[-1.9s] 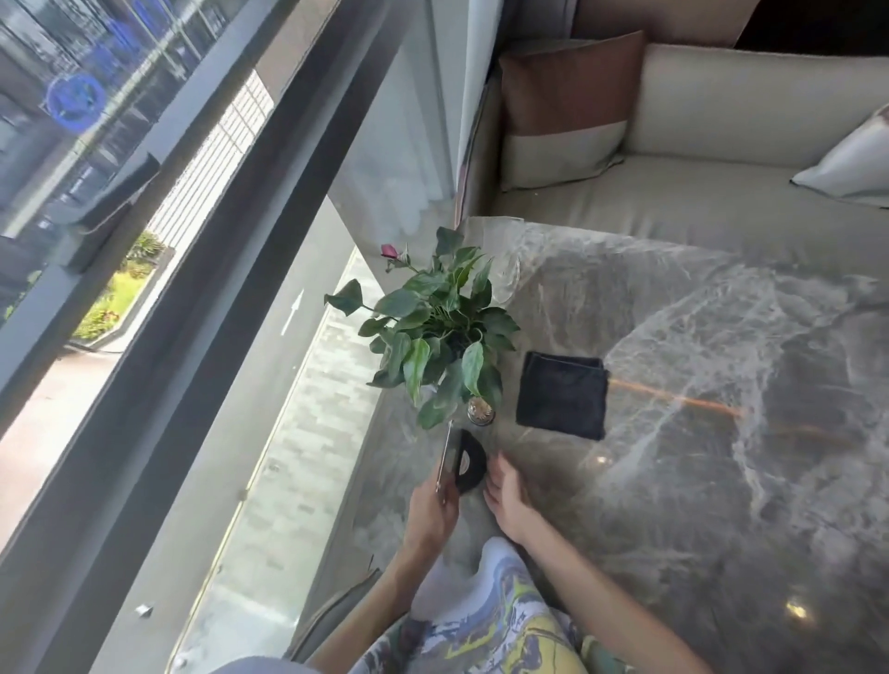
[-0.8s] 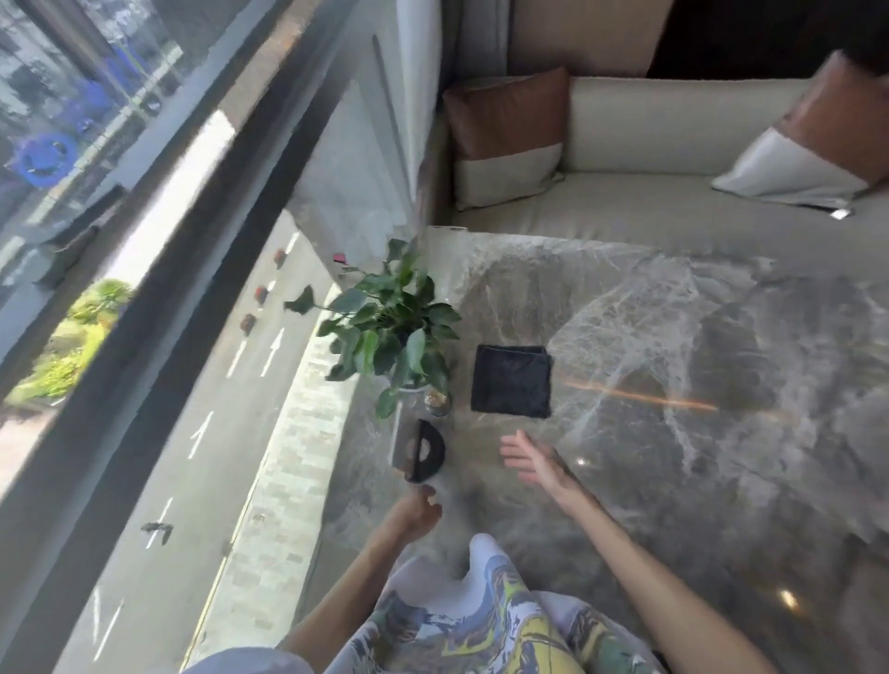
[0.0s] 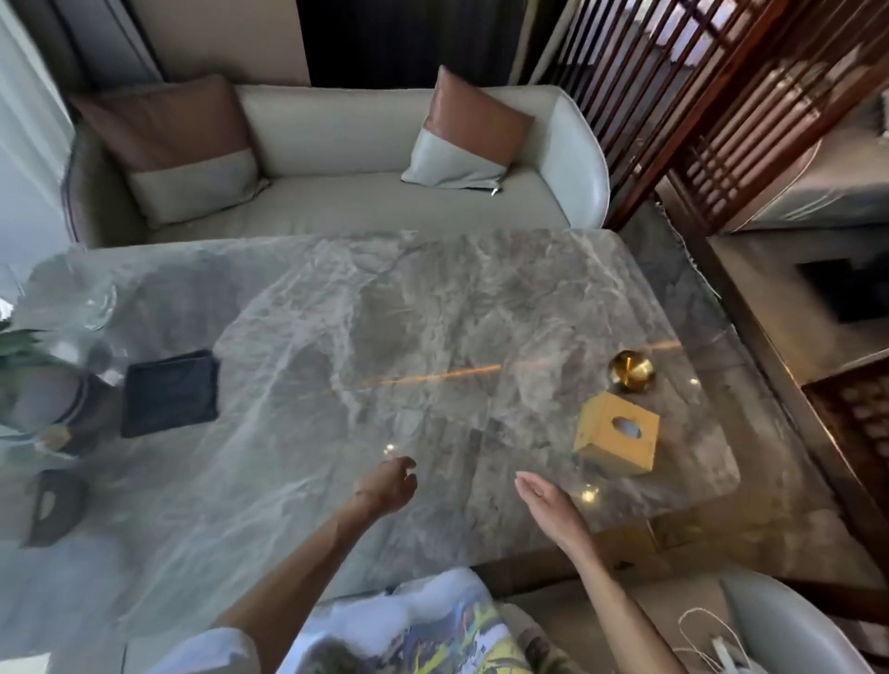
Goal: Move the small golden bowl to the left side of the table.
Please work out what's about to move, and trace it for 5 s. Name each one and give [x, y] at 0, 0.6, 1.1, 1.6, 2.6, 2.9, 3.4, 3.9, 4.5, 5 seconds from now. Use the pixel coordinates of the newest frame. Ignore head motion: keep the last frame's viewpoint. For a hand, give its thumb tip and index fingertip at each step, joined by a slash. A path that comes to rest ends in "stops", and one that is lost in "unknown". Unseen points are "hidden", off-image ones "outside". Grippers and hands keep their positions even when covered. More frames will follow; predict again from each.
small golden bowl: [631, 371] [631, 371] [635, 370] [616, 325] [390, 481] [343, 497] [201, 499] [118, 489] [130, 489] [137, 489]
left hand: [410, 476]/[412, 464] [524, 437]/[515, 428] [620, 359]/[610, 358] [610, 318]/[606, 311] [380, 510]/[363, 497] [337, 533]/[317, 516] [183, 523]/[167, 513] [77, 516]/[97, 493] [84, 513]/[104, 508] [88, 512]/[105, 501]
right hand: [515, 481]/[513, 479] [659, 441]/[661, 438] [664, 377]/[658, 380] [637, 332]/[639, 333] [412, 478]/[416, 474] [370, 494]/[367, 481] [219, 502]/[212, 500] [131, 483]/[130, 478] [152, 481]/[162, 468] [171, 480]/[176, 467]

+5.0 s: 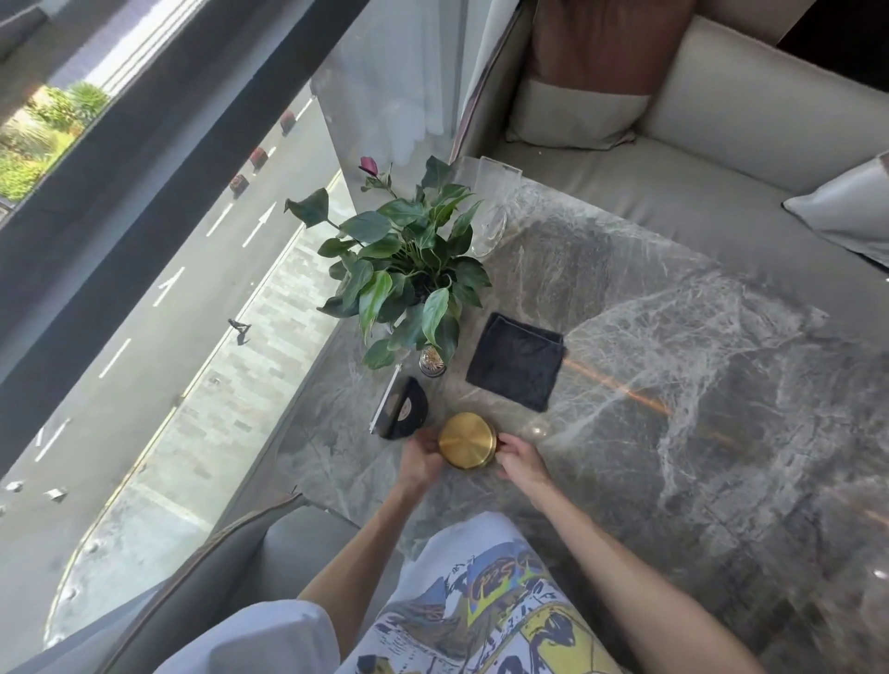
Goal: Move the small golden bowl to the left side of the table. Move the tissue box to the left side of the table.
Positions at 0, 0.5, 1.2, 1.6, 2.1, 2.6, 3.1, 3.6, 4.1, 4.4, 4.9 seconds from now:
yellow tissue box: outside outside outside outside outside outside [686, 630] [622, 614] [453, 536] [410, 516] [415, 502]
left hand: [451, 458]/[458, 450] [541, 487]/[525, 450] outside/[788, 671] outside outside outside outside/[663, 614] [642, 645]/[598, 622] [445, 559]/[417, 552] [391, 542]/[365, 530] [403, 519]/[394, 510]
right hand: [498, 456]/[495, 436] [581, 503]/[597, 463] outside outside outside outside [746, 672]/[705, 615] [670, 639]/[657, 598] [474, 542]/[481, 525] [419, 518]/[431, 507] [416, 516]/[428, 508]

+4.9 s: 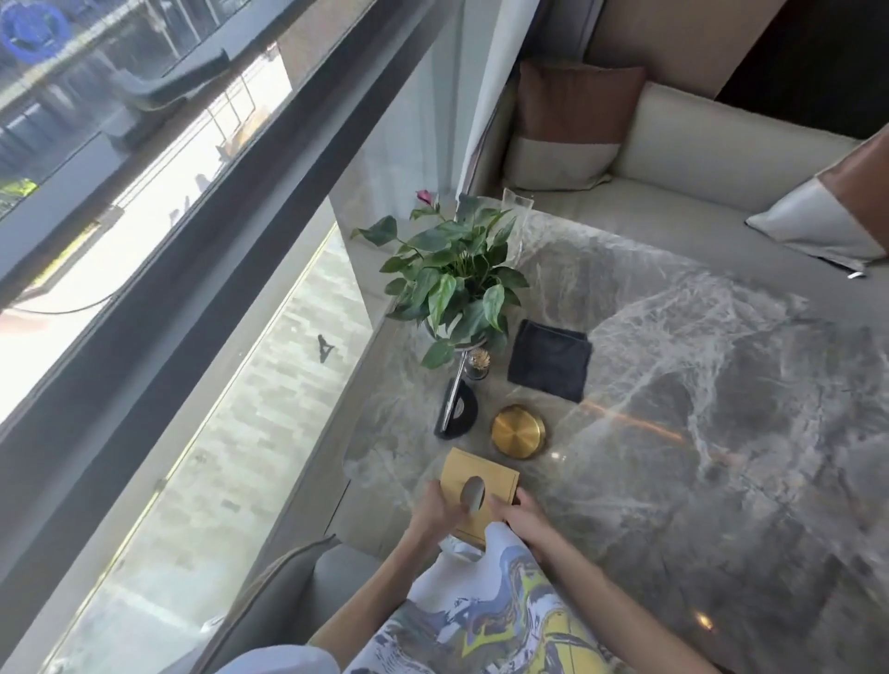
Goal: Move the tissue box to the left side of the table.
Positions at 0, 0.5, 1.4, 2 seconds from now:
yellow tissue box: [476, 495] [496, 494] [502, 499] [498, 502]
left hand: [469, 509]/[456, 507] [497, 506]/[475, 496] [506, 514]/[485, 500] [498, 510]/[477, 493]
right hand: [486, 498]/[493, 495] [512, 499]/[515, 493] [523, 501]/[525, 497] [519, 501]/[522, 496]

